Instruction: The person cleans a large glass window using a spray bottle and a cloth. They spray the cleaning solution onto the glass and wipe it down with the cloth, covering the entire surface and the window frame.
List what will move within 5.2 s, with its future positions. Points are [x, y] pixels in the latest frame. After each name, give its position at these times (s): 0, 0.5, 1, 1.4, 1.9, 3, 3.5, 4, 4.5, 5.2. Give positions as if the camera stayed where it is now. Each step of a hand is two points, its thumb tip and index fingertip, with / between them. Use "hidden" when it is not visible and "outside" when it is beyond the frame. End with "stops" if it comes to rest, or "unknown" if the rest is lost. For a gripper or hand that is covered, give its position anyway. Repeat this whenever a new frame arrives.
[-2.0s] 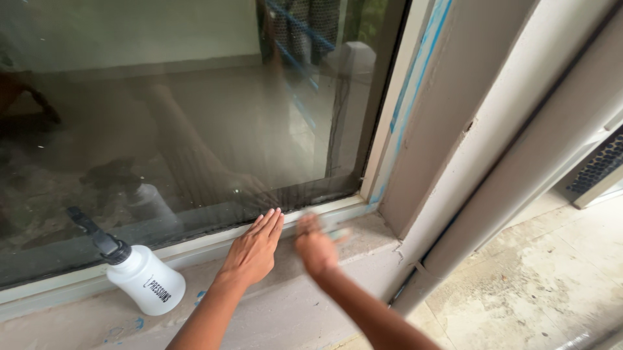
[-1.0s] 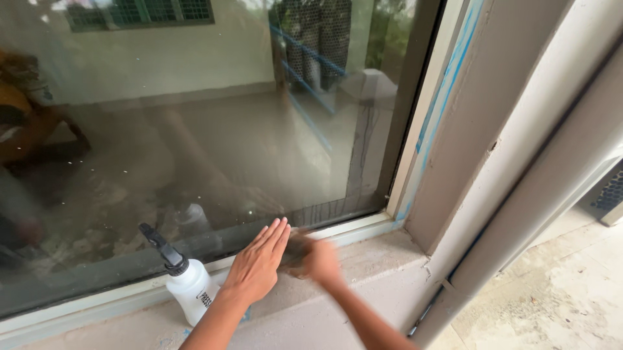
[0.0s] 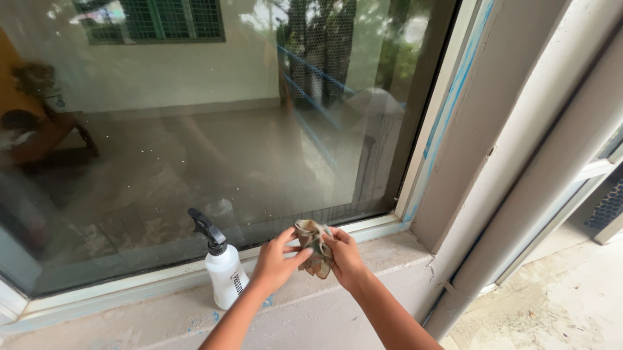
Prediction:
white spray bottle with black trigger: [224, 266] [224, 266] [224, 266] [240, 260] [379, 233] [402, 229] stops
crumpled grey-brown cloth: [314, 247] [292, 231] [277, 237] [326, 245] [405, 247] [330, 236] [313, 228] [261, 244] [125, 277] [61, 285]
left hand: [306, 250]/[297, 230] [286, 241]/[292, 225] [227, 262]/[209, 229] [262, 273]/[234, 258] [393, 249]/[370, 229] [266, 263]/[276, 240] [220, 290]/[226, 254] [182, 303]/[197, 266] [54, 334]/[61, 292] [13, 339]/[31, 293]
right hand: [325, 235]/[322, 233] [302, 239]/[289, 223] [283, 232]/[281, 230] [331, 241]/[333, 240] [411, 243]/[417, 241] [333, 237]/[339, 233] [316, 230]/[321, 223] [258, 268]/[258, 241] [124, 309]/[114, 283] [82, 301]/[54, 294]

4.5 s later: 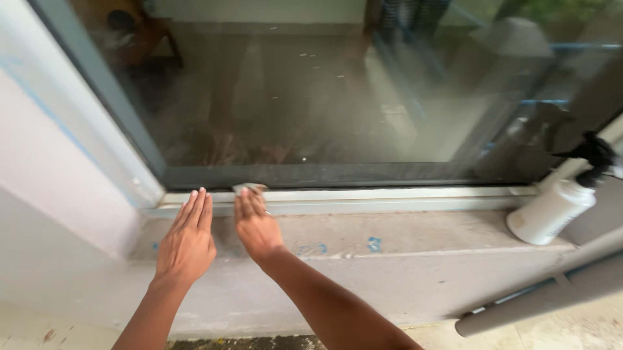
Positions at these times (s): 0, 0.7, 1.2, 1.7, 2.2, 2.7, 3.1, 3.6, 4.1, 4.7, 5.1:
crumpled grey-brown cloth: [250, 191] [198, 186] [368, 179] [420, 163] [353, 171] [440, 174] [211, 177] [174, 175] [308, 186] [251, 176] [240, 182]
left hand: [202, 229]/[206, 193] [175, 227]/[187, 190] [280, 207]/[306, 181] [316, 208]/[328, 192] [288, 210]/[299, 199] [241, 209]/[253, 199] [186, 202]/[194, 180] [160, 199]/[156, 177] [214, 196]/[218, 173] [206, 203]/[210, 172] [176, 210]/[163, 174]
right hand: [248, 219]/[241, 194] [213, 203]/[193, 193] [379, 192]/[361, 185] [439, 158]/[415, 147] [377, 185]/[360, 173] [439, 193]/[434, 180] [241, 190]/[224, 190] [195, 194]/[175, 187] [333, 193]/[308, 188] [290, 173]/[266, 171] [200, 187]/[177, 180]

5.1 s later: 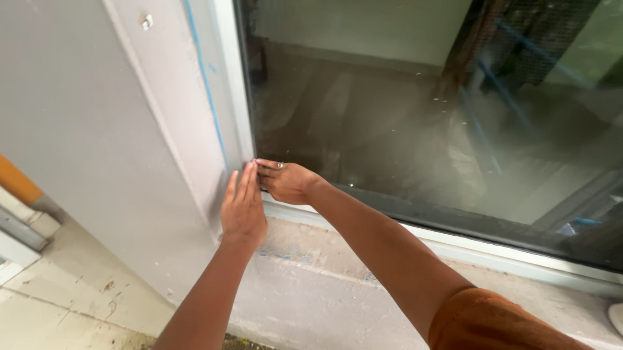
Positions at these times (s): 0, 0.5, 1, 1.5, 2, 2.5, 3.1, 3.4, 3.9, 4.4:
crumpled grey-brown cloth: [314, 196] [300, 200] [440, 228] [283, 166] [275, 165] [406, 213] [309, 182] [267, 151] [324, 206] [515, 245]
left hand: [256, 207]/[254, 174] [257, 211]/[265, 173] [287, 219]/[296, 174] [262, 201]/[272, 170] [260, 201]/[265, 162] [271, 218]/[279, 177] [262, 214]/[272, 173] [243, 206]/[253, 168] [258, 214]/[272, 175] [383, 220]/[423, 203]
right hand: [277, 193]/[260, 182] [321, 209]/[305, 198] [465, 237]/[445, 230] [298, 185]/[289, 176] [291, 186]/[273, 176] [438, 218]/[415, 212] [335, 190]/[325, 188] [274, 174]/[262, 164] [347, 215]/[327, 207] [534, 263]/[509, 236]

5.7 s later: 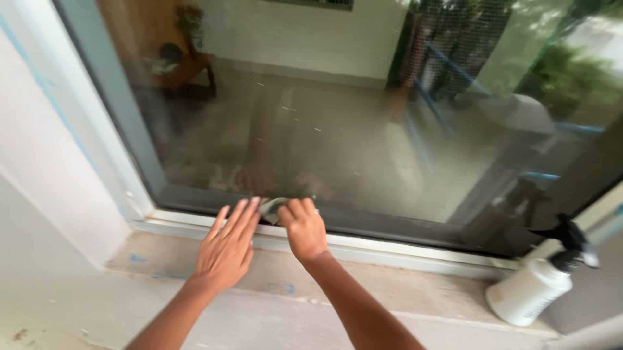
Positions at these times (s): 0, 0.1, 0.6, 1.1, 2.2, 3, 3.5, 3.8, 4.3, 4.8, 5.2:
crumpled grey-brown cloth: [275, 209] [242, 208] [171, 211] hidden outside [179, 180] outside [122, 111] outside [129, 152] [118, 75]
left hand: [250, 242]/[256, 209] [223, 240]/[221, 204] [155, 233]/[144, 191] [136, 204]/[115, 157] outside [84, 63]/outside outside outside outside outside [35, 16]/outside
right hand: [285, 220]/[283, 213] [259, 217]/[254, 212] [197, 217]/[197, 217] [143, 163]/[143, 163] outside [197, 177]/[163, 164] outside [156, 110]/[119, 91] outside [160, 150]/[126, 131] [164, 81]/[124, 55]

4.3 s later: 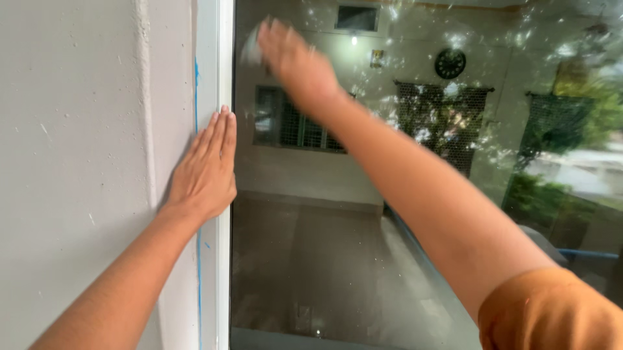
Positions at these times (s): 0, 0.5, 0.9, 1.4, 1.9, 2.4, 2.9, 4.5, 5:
crumpled grey-brown cloth: [253, 45] [243, 289] [260, 231] [254, 229] [266, 142] [246, 208] [296, 3] [291, 123] [262, 87]
left hand: [221, 163]/[227, 115] [217, 186]/[224, 141] [226, 198]/[232, 156] [228, 187]/[233, 146] [227, 180]/[238, 140] [217, 151]/[228, 106] [221, 145]/[233, 109] [267, 113]/[263, 70] [228, 131]/[236, 90]
right hand: [297, 74]/[260, 45] [265, 287]/[245, 271] [289, 234]/[269, 218] [284, 240]/[259, 225] [302, 154]/[267, 151] [265, 216]/[238, 211] [317, 54]/outside [323, 151]/[301, 134] [280, 124]/[269, 88]

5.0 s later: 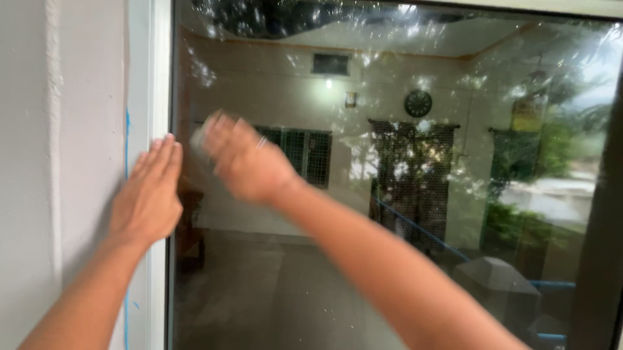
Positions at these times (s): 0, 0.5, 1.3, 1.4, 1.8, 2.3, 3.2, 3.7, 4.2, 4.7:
crumpled grey-brown cloth: [202, 139] [198, 315] [207, 336] outside [251, 107] [238, 340] [315, 223] [302, 183] [294, 101] outside
left hand: [168, 182]/[177, 142] [175, 186]/[178, 152] [191, 230]/[195, 195] [199, 244]/[203, 209] [186, 219]/[189, 183] [190, 227]/[191, 190] [294, 211]/[301, 225] [257, 167]/[260, 167] [196, 145]/[170, 104] [206, 138]/[174, 97]
right hand: [222, 174]/[210, 139] [218, 320]/[198, 305] [234, 345]/[213, 331] outside [279, 129]/[257, 102] [264, 338]/[233, 337] [334, 211]/[328, 210] [318, 168]/[325, 168] [292, 137]/[296, 120] [233, 29]/outside

